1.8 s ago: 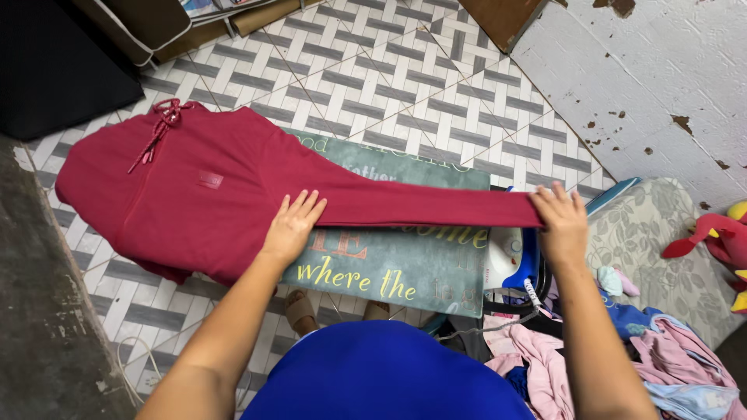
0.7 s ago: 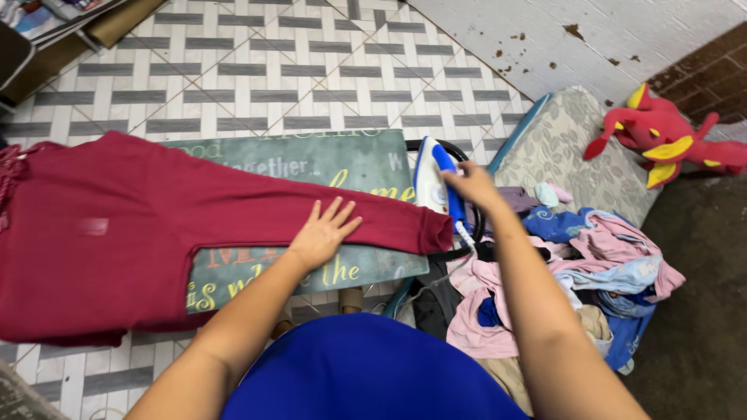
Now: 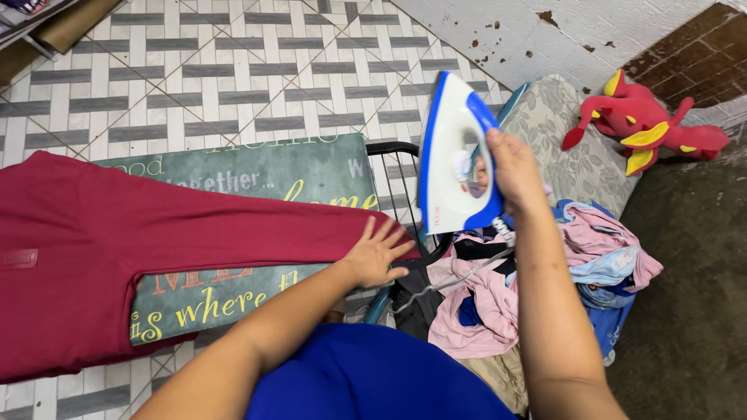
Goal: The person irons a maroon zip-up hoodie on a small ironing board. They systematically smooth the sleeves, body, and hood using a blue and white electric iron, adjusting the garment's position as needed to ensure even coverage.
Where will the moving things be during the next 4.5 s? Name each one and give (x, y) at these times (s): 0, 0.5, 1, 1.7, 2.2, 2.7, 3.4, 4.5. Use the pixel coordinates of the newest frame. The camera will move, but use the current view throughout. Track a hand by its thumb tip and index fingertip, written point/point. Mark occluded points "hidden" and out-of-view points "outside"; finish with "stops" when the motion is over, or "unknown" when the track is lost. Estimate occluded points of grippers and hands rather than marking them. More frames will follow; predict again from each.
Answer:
maroon zip-up hoodie: (68, 257) (68, 257) (68, 257) (68, 257) (68, 257) (68, 257) (68, 257) (114, 246)
blue and white electric iron: (460, 159) (379, 177) (345, 185) (256, 243) (189, 233) (111, 250) (50, 223) outside
left hand: (406, 273)/(413, 241) (387, 186)/(386, 161) (357, 181)/(361, 165) (226, 251)/(209, 226) (163, 283)/(152, 258) (127, 263)/(118, 251) (99, 248)/(60, 218) (98, 157)/(93, 153)
right hand: (492, 131)/(483, 145) (401, 141)/(396, 151) (368, 140)/(363, 153) (283, 218)/(287, 192) (224, 210)/(224, 190) (187, 230)/(187, 207) (145, 199)/(160, 177) (140, 236)/(148, 210)

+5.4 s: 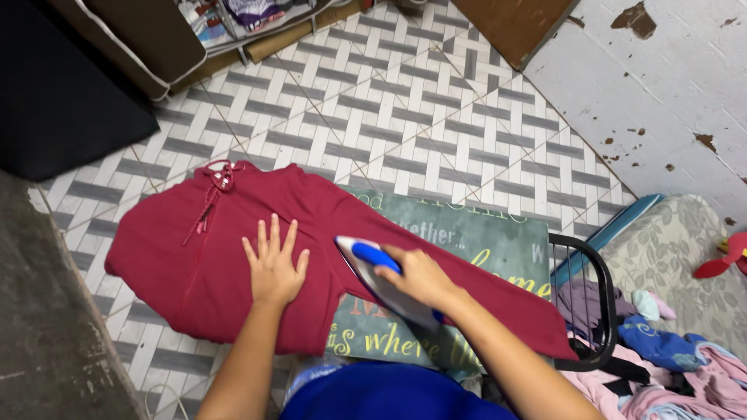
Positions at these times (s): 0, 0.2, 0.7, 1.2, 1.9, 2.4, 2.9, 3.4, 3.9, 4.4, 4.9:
blue and white electric iron: (388, 278) (379, 277) (342, 256) (336, 230) (335, 229) (336, 243) (343, 268) (347, 271) (345, 243) (379, 285) (420, 282)
left hand: (306, 252)/(293, 220) (309, 250)/(293, 218) (305, 261)/(296, 224) (302, 264)/(291, 227) (300, 264)/(290, 227) (301, 264)/(290, 226) (299, 264)/(289, 226) (299, 264)/(289, 227) (299, 265)/(290, 228) (305, 265)/(293, 227) (347, 289)/(342, 253)
right hand: (377, 271)/(379, 248) (370, 267)/(371, 237) (333, 236)/(342, 211) (329, 200)/(343, 184) (327, 199)/(343, 183) (328, 217)/(342, 196) (336, 246)/(353, 221) (342, 252)/(356, 226) (338, 220)/(352, 199) (373, 272)/(381, 242) (413, 277)/(420, 254)

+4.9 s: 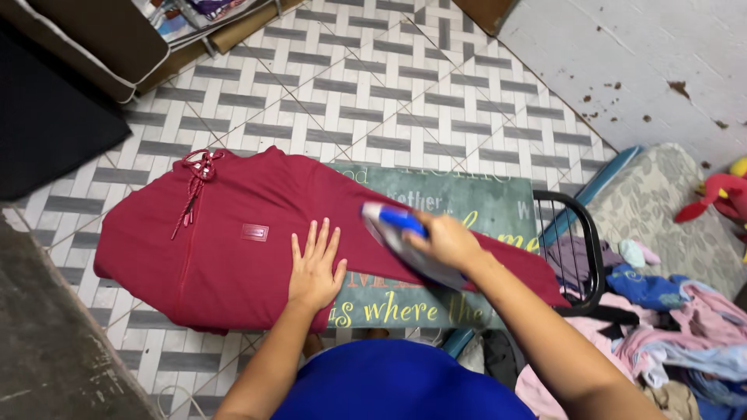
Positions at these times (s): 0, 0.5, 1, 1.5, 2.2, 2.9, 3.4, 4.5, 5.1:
maroon zip-up hoodie: (280, 239) (280, 239) (280, 239) (280, 239) (280, 239) (271, 237) (290, 245) (301, 247) (304, 246)
blue and white electric iron: (413, 245) (401, 213) (414, 223) (479, 244) (447, 275) (537, 206) (535, 196) (315, 230) (330, 219)
left hand: (344, 262)/(336, 228) (341, 260)/(328, 226) (341, 261)/(329, 227) (340, 261)/(327, 228) (339, 263)/(324, 228) (413, 268)/(419, 233) (464, 275)/(467, 250) (259, 180)/(245, 165) (257, 164)/(251, 166)
right hand: (406, 241)/(410, 219) (389, 205)/(390, 189) (404, 211)/(409, 194) (470, 235)/(474, 211) (441, 269)/(436, 241) (542, 190)/(551, 175) (538, 180)/(549, 165) (312, 206)/(330, 178) (330, 195)/(343, 172)

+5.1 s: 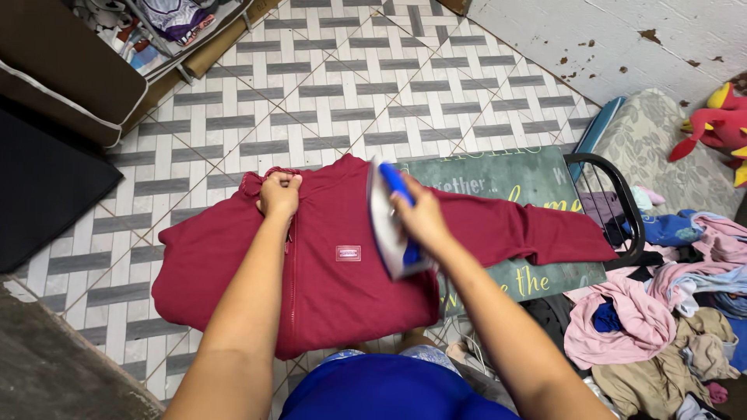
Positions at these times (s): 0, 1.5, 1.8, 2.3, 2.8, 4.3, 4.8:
blue and white electric iron: (397, 219) (381, 207) (375, 205) (377, 213) (404, 199) (402, 263) (402, 239)
left hand: (300, 178)/(293, 180) (290, 185)/(283, 181) (292, 186)/(285, 182) (292, 184)/(285, 180) (292, 187)/(286, 182) (352, 263)/(332, 231) (354, 265)/(328, 228)
right hand: (393, 196)/(400, 171) (366, 198)/(370, 179) (362, 195)/(368, 178) (363, 201)/(369, 184) (394, 172)/(408, 169) (402, 255)/(401, 219) (400, 226)/(400, 192)

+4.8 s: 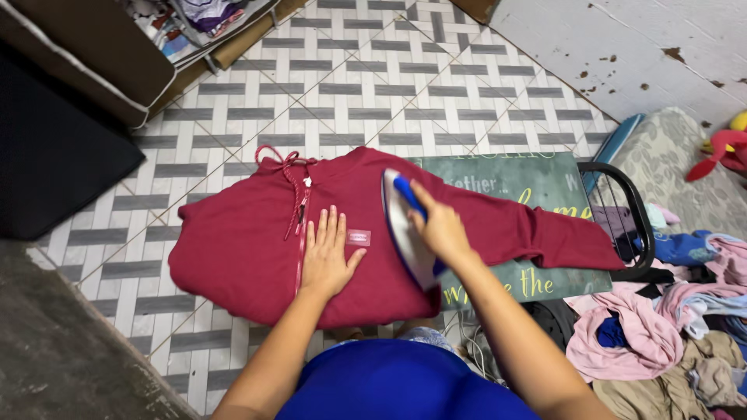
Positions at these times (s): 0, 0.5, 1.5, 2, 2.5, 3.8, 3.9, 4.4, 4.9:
blue and white electric iron: (412, 228) (356, 276) (344, 261) (432, 272) (422, 239) (521, 216) (517, 239) (508, 224) (502, 216)
left hand: (364, 250)/(341, 213) (291, 236)/(277, 210) (282, 241)/(275, 213) (337, 244)/(320, 216) (379, 259)/(351, 227) (376, 251)/(353, 223) (397, 251)/(377, 223) (427, 273)/(423, 245) (435, 274)/(417, 253)
right hand: (411, 215)/(413, 182) (351, 270)/(343, 232) (332, 249)/(334, 208) (423, 267)/(417, 229) (413, 225)/(406, 189) (518, 214)/(510, 186) (517, 239)/(503, 208) (507, 218)/(494, 193) (496, 213)/(488, 187)

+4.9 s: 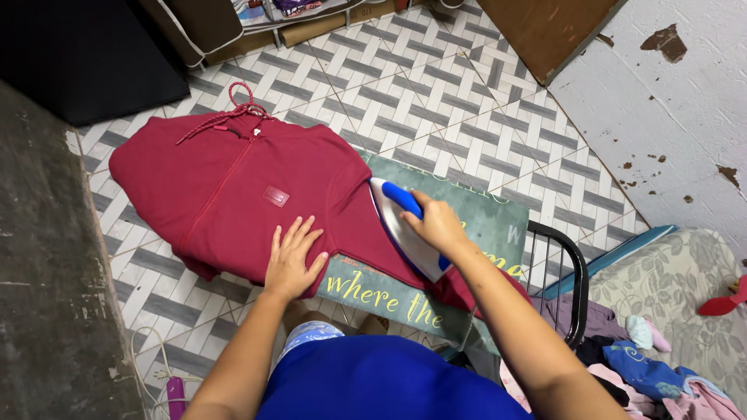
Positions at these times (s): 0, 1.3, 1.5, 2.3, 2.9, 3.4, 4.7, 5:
maroon zip-up hoodie: (280, 201) (280, 201) (280, 201) (289, 216) (271, 210) (271, 210) (286, 209) (284, 212)
blue and white electric iron: (409, 226) (465, 229) (555, 252) (625, 298) (462, 260) (389, 239) (372, 227) (372, 200)
left hand: (325, 256)/(319, 231) (337, 255)/(325, 220) (393, 265)/(385, 225) (495, 330)/(511, 310) (352, 258)/(354, 239) (322, 269)/(324, 236) (343, 154)/(337, 148) (341, 147)/(336, 146)
right hand: (401, 219)/(407, 195) (466, 216)/(488, 197) (559, 238)/(575, 224) (635, 284)/(643, 264) (469, 259)/(477, 226) (384, 221)/(392, 196) (368, 219)/(368, 190) (368, 190)/(375, 168)

